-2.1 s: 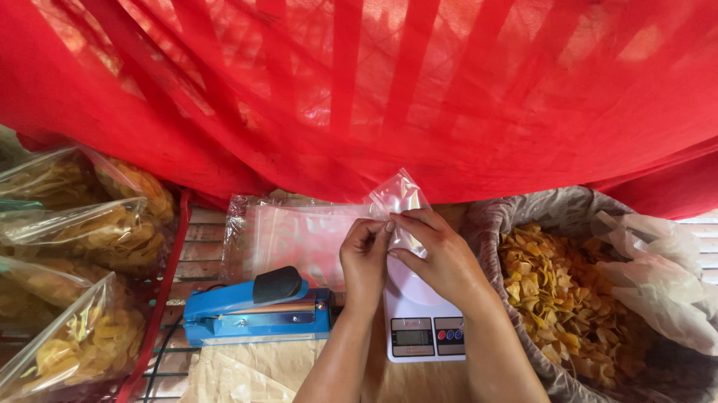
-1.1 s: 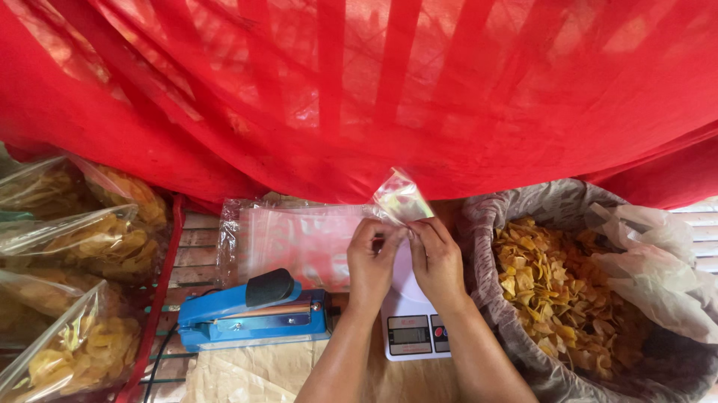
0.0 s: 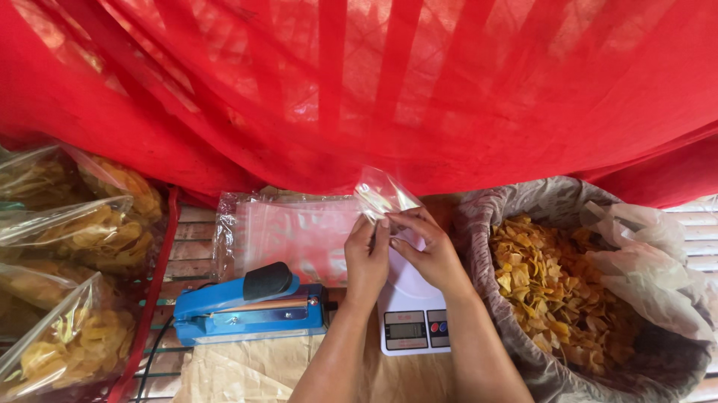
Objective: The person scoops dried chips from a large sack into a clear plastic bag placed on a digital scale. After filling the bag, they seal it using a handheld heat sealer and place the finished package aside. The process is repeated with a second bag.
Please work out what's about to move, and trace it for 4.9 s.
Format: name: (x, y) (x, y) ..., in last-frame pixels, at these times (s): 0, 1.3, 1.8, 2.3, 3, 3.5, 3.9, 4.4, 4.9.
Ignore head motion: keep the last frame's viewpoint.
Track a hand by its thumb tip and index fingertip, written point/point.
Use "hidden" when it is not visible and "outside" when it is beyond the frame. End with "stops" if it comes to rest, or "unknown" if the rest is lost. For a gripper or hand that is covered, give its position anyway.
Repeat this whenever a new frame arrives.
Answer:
clear plastic zip bag: (384, 199) (387, 205) (388, 201) (392, 200) (441, 225) (450, 241) (451, 235) (438, 248) (437, 257)
left hand: (384, 222)/(392, 223) (394, 231)/(392, 239) (409, 238)/(396, 242) (369, 221)/(337, 202) (383, 226)/(380, 234) (388, 236)/(380, 247) (423, 258)/(391, 211) (465, 300)/(457, 248) (451, 272)/(432, 235)
right hand: (395, 245)/(392, 218) (409, 243)/(403, 218) (417, 235)/(411, 214) (438, 223)/(443, 216) (513, 245)/(507, 236) (523, 266)/(507, 244) (507, 268)/(496, 256) (443, 285)/(435, 267) (527, 259)/(516, 238)

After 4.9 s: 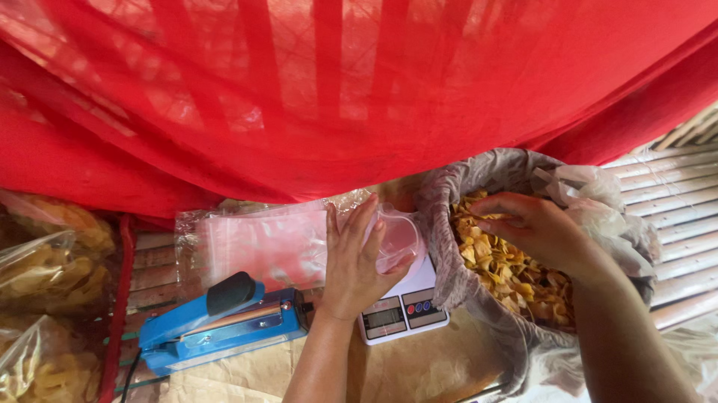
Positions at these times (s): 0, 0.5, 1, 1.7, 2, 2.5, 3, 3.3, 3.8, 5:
clear plastic zip bag: (393, 238) (387, 233) (398, 202) (394, 218) (433, 238) (394, 218) (409, 218) (409, 223) stops
left hand: (411, 251)/(380, 218) (407, 249)/(362, 203) (416, 230)/(367, 154) (409, 256)/(387, 164) (437, 274)/(431, 182) (409, 250)/(376, 157) (421, 254)/(394, 162) (424, 256)/(401, 167) (423, 261)/(403, 170) (424, 265)/(406, 171)
right hand: (479, 228)/(469, 210) (522, 230)/(521, 214) (494, 248)/(490, 221) (514, 227)/(517, 222) (484, 217)/(484, 212) (504, 217)/(508, 208) (517, 235)/(509, 219) (519, 234)/(511, 220) (528, 238)/(525, 233) (479, 201)/(472, 181)

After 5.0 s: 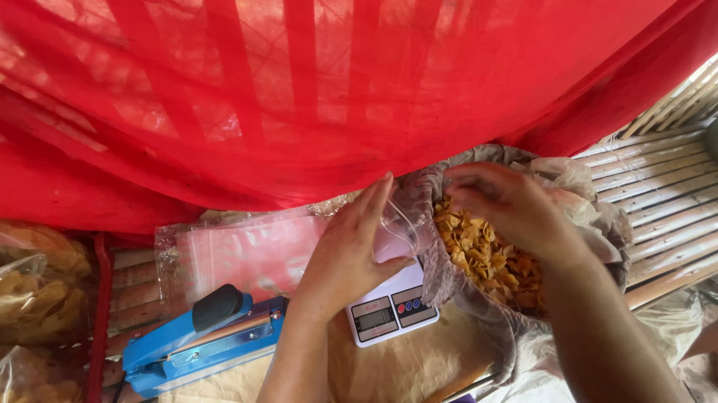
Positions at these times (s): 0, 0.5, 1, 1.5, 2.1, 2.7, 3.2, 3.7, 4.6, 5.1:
clear plastic zip bag: (394, 227) (390, 227) (396, 225) (391, 220) (392, 227) (395, 224) (396, 224) (397, 223) (399, 229) (412, 240)
crumpled white sheet: (570, 199) (561, 200) (545, 182) (530, 188) (511, 209) (527, 219) (530, 207) (541, 181) (562, 202) (562, 202)
left hand: (409, 266)/(386, 175) (405, 261)/(376, 172) (409, 259)/(383, 171) (404, 256)/(377, 167) (405, 261)/(378, 171) (409, 255)/(382, 169) (410, 256)/(383, 170) (410, 256)/(383, 170) (411, 260)/(388, 174) (420, 269)/(407, 184)
right hand: (458, 200)/(450, 180) (571, 237)/(562, 223) (538, 208)/(552, 176) (544, 192)/(543, 160) (522, 207)/(517, 198) (521, 222)/(515, 213) (526, 210)/(523, 199) (551, 184)/(544, 173) (519, 232)/(511, 224) (497, 207)/(488, 200)

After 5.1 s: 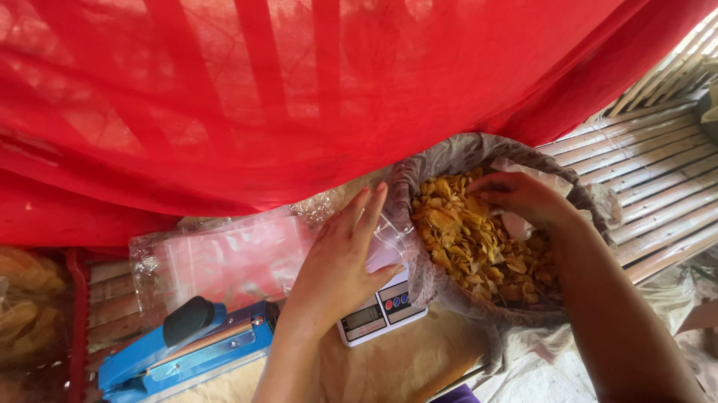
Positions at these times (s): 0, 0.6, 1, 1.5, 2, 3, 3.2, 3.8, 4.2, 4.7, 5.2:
clear plastic zip bag: (387, 242) (390, 227) (379, 222) (392, 230) (380, 224) (383, 229) (387, 228) (396, 235) (402, 236) (389, 231) (407, 238)
yellow dried chip: hidden hidden hidden hidden hidden hidden hidden (449, 204) (405, 225) hidden hidden
left hand: (397, 271)/(378, 185) (404, 257)/(373, 174) (394, 252)/(358, 169) (406, 257)/(373, 174) (398, 250)/(358, 169) (399, 254)/(360, 173) (402, 255)/(366, 173) (410, 260)/(381, 181) (416, 260)/(386, 180) (406, 257)/(372, 174) (424, 260)/(392, 180)
right hand: (481, 198)/(472, 192) (425, 184)/(417, 168) (446, 188)/(445, 176) (440, 184)/(428, 176) (476, 222)/(480, 208) (440, 218)/(443, 203) (446, 223)/(451, 212) (453, 199)/(456, 196) (428, 201)/(423, 194) (487, 187)/(486, 190) (439, 185)/(429, 178)

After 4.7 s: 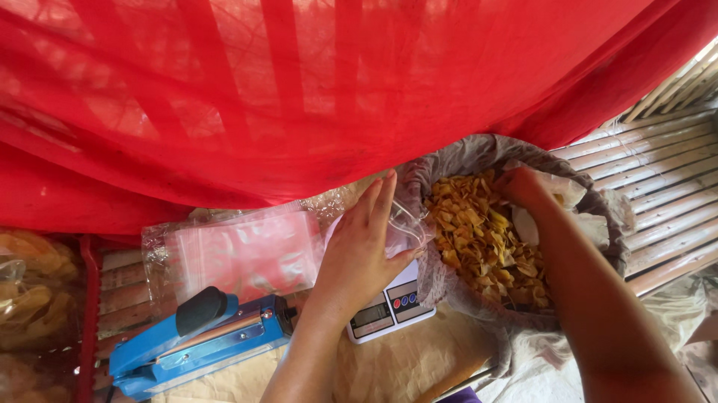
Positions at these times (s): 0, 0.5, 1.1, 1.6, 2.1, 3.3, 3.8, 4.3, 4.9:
clear plastic zip bag: (402, 227) (419, 235) (402, 226) (413, 230) (398, 226) (388, 218) (383, 218) (391, 221) (397, 221)
left hand: (418, 255)/(387, 170) (435, 258)/(406, 176) (417, 255)/(381, 169) (428, 254)/(395, 172) (415, 250)/(377, 166) (406, 244)/(356, 160) (403, 243)/(354, 161) (409, 246)/(365, 163) (411, 249)/(372, 165)
right hand: (496, 188)/(495, 191) (452, 183)/(441, 176) (485, 183)/(485, 177) (439, 176)/(430, 166) (500, 209)/(499, 204) (471, 233)/(466, 212) (508, 213)/(491, 202) (491, 208)/(480, 197) (476, 179)/(475, 176)

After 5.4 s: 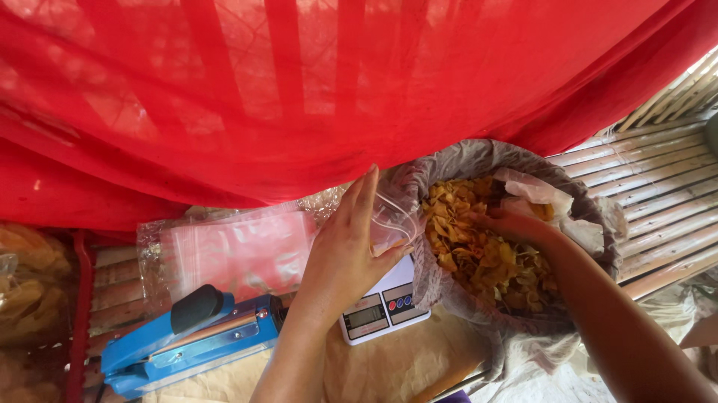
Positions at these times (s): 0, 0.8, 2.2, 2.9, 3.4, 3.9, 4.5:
clear plastic zip bag: (392, 222) (381, 219) (403, 230) (394, 229) (417, 239) (395, 225) (395, 230)
left hand: (407, 249)/(368, 166) (400, 246)/(357, 162) (414, 256)/(383, 172) (414, 254)/(372, 167) (427, 264)/(401, 178) (413, 248)/(372, 165) (413, 253)/(372, 168)
right hand: (472, 218)/(483, 221) (473, 205)/(462, 199) (477, 192)/(471, 185) (463, 229)/(469, 220) (450, 192)/(435, 179) (466, 200)/(465, 192) (466, 159)/(460, 153)

